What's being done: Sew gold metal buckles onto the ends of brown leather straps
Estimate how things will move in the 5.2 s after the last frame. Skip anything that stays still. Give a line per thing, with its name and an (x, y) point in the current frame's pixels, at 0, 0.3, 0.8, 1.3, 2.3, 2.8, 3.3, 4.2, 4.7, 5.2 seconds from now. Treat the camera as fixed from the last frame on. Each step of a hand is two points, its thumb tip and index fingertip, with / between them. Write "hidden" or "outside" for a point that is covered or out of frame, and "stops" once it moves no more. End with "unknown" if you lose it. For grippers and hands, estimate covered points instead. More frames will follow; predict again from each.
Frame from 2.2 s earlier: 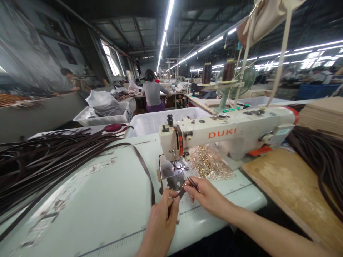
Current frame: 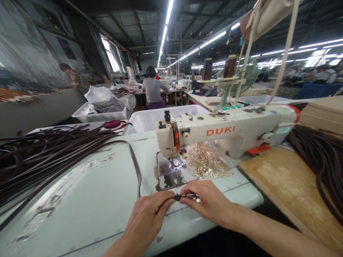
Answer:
brown leather strap: (133, 156) (134, 156) (138, 145) (137, 137) (143, 129) (141, 130) (142, 130) (143, 132) (136, 134) (136, 139)
gold metal buckle: (177, 197) (178, 199) (175, 176) (175, 177) (175, 178) (175, 176) (173, 175) (172, 171) (170, 169) (175, 163)
small metal thread snips: (191, 196) (191, 198) (182, 174) hidden hidden hidden hidden hidden (179, 183) (181, 163)
left hand: (173, 200)/(177, 201) (174, 200)/(179, 202) (171, 177)/(171, 181) (169, 172)/(169, 172) (167, 170)/(173, 167) (168, 169)/(172, 166) (169, 170)/(173, 167) (168, 163)/(171, 161) (165, 163)/(169, 161) (166, 168)/(168, 165)
right hand: (182, 202)/(182, 199) (182, 204)/(184, 202) (175, 180)/(180, 183) (176, 176)/(173, 177) (180, 175)/(177, 173) (180, 173)/(177, 172) (180, 171)/(178, 171) (177, 166)/(178, 162) (179, 173)/(177, 174) (179, 163)/(179, 161)

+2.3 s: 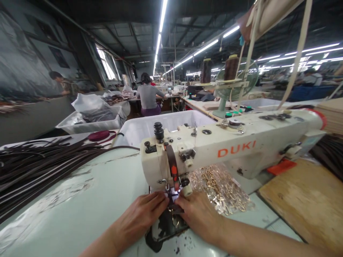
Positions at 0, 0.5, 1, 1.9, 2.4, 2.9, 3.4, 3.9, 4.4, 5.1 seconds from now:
brown leather strap: (129, 147) (127, 148) (127, 148) (129, 151) (118, 154) (119, 161) (121, 159) (121, 159) (123, 162) (80, 237)
gold metal buckle: (175, 218) (174, 215) (172, 212) (170, 205) (167, 202) (174, 192) hidden hidden hidden hidden
small metal thread snips: hidden hidden hidden hidden (181, 228) (182, 190) (181, 193) (180, 191) (182, 195) (179, 195)
left hand: (163, 209)/(170, 201) (164, 206)/(170, 198) (165, 205)/(171, 199) (164, 192)/(168, 187) (160, 195)/(166, 189) (161, 201)/(165, 196) (163, 196)/(168, 196) (163, 194)/(169, 193) (161, 198)/(167, 194) (177, 244)/(178, 219)
right hand: (181, 209)/(177, 206) (181, 206)/(177, 204) (182, 203)/(178, 203) (177, 197)/(178, 189) (180, 209)/(178, 210) (180, 192)/(179, 187) (187, 193)/(178, 191) (185, 190)/(179, 190) (177, 198)/(179, 190) (177, 199)/(179, 188)

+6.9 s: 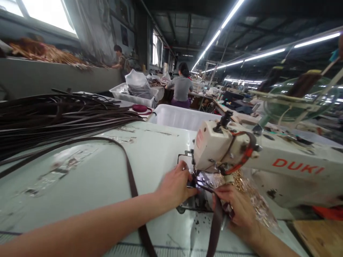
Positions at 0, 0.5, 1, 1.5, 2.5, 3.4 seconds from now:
brown leather strap: (134, 191) (133, 181) (135, 186) (137, 186) (135, 187) (148, 180)
small metal thread snips: (227, 212) (221, 234) (229, 211) (221, 228) (217, 193) (203, 194)
left hand: (196, 192)/(191, 183) (183, 178)/(184, 181) (197, 189)/(189, 182) (191, 179)/(191, 185) (194, 195)/(201, 193) (197, 173)/(192, 176)
right hand: (218, 200)/(216, 198) (216, 210)/(209, 214) (221, 204)/(215, 200) (223, 210)/(210, 206) (214, 190)/(209, 192) (202, 197)/(201, 190)

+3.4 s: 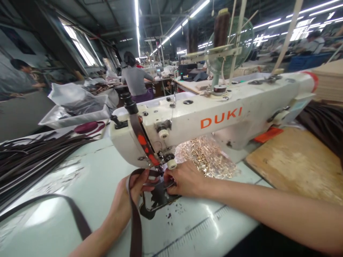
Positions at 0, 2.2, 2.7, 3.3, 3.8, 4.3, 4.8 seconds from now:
brown leather strap: (81, 223) (101, 212) (90, 220) (95, 218) (92, 222) (91, 225) outside
small metal thread snips: (170, 183) (163, 176) (168, 172) (169, 171) (169, 172) (169, 173) (181, 166)
left hand: (151, 171)/(154, 173) (160, 183)/(157, 175) (159, 179)/(157, 177) (161, 177)/(159, 182) (161, 178)/(159, 181) (157, 178)/(156, 177) (156, 180)/(154, 177)
right hand: (170, 187)/(167, 181) (171, 174)/(161, 174) (171, 176)/(163, 172) (170, 174)/(163, 172) (170, 174)/(161, 173) (169, 177)/(160, 173) (175, 168)/(173, 172)

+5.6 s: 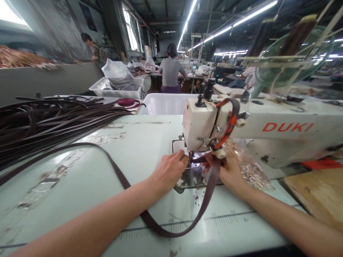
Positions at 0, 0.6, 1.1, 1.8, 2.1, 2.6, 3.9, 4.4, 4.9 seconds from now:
brown leather strap: (149, 220) (147, 214) (130, 176) (131, 170) (133, 172) (126, 172) (129, 173) (123, 181) (114, 187)
small metal thread snips: (222, 163) (217, 184) (213, 187) (197, 163) (200, 166) (204, 172) (211, 183) stops
left hand: (185, 161)/(186, 162) (186, 162)/(187, 165) (186, 165)/(187, 167) (183, 162)/(185, 166) (188, 166)/(190, 171) (195, 191)/(192, 163) (201, 198)/(195, 170) (196, 195)/(195, 169) (196, 198)/(196, 169)
right hand: (205, 158)/(204, 161) (202, 176)/(197, 172) (203, 183)/(198, 180) (197, 166)/(196, 160) (198, 165)/(195, 162) (206, 171)/(203, 170) (210, 180)/(199, 173) stops

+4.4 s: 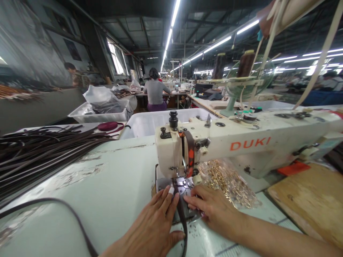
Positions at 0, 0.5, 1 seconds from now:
brown leather strap: (87, 239) (73, 252) outside
left hand: (181, 234)/(179, 198) (181, 239)/(180, 197) (184, 243)/(180, 198)
right hand: (197, 208)/(185, 201) (198, 207)/(184, 200) (205, 207)/(185, 200)

